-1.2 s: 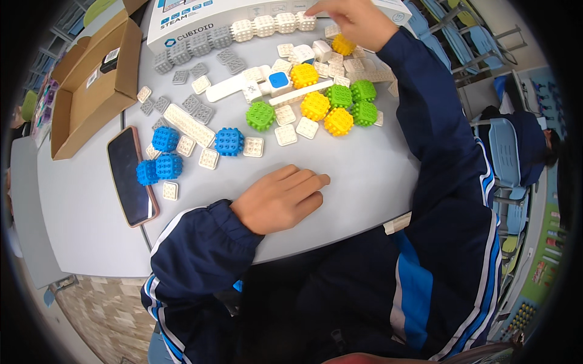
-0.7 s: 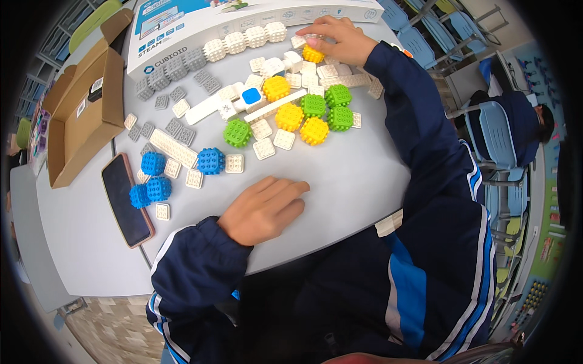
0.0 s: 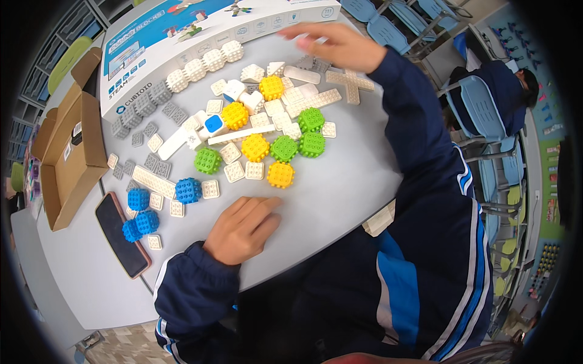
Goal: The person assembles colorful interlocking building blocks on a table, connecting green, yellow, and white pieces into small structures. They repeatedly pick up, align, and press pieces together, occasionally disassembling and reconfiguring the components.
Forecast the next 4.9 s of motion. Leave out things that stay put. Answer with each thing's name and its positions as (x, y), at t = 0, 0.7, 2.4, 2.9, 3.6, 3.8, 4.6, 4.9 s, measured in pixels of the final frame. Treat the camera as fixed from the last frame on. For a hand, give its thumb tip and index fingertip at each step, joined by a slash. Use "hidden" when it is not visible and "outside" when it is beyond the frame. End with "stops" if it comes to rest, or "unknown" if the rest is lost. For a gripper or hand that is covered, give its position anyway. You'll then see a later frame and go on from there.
yellow studded cube block: (271, 87) (271, 87) (263, 42) (250, 42) stops
yellow studded cube block: (255, 147) (255, 147) (255, 147) (255, 147) (255, 147) (255, 147) (276, 25) (271, 35)
right hand: (298, 46)/(282, 36) (356, 39)/(334, 50) (268, 40)/(263, 30) (259, 43)/(253, 32) (254, 41)/(248, 26) (253, 120)/(236, 101) (285, 30)/(276, 16) (274, 38)/(263, 26)

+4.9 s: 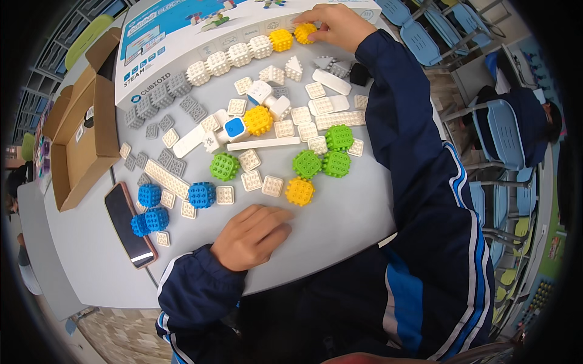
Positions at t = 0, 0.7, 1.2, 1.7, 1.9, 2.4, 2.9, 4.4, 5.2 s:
yellow studded cube block: (258, 120) (258, 120) (258, 120) (269, 74) (321, 19) (321, 32) (325, 33) (317, 34) (317, 34)
yellow studded cube block: (300, 191) (300, 191) (300, 191) (300, 191) (300, 191) (300, 191) (300, 191) (339, 30) (333, 32)
right hand: (308, 36)/(297, 21) (306, 38)/(294, 23) (263, 117)/(247, 95) (280, 85)/(263, 62) (328, 26)/(321, 4) (332, 37)/(320, 20) (335, 36)/(327, 20) (342, 38)/(337, 19) (219, 193)/(198, 165)

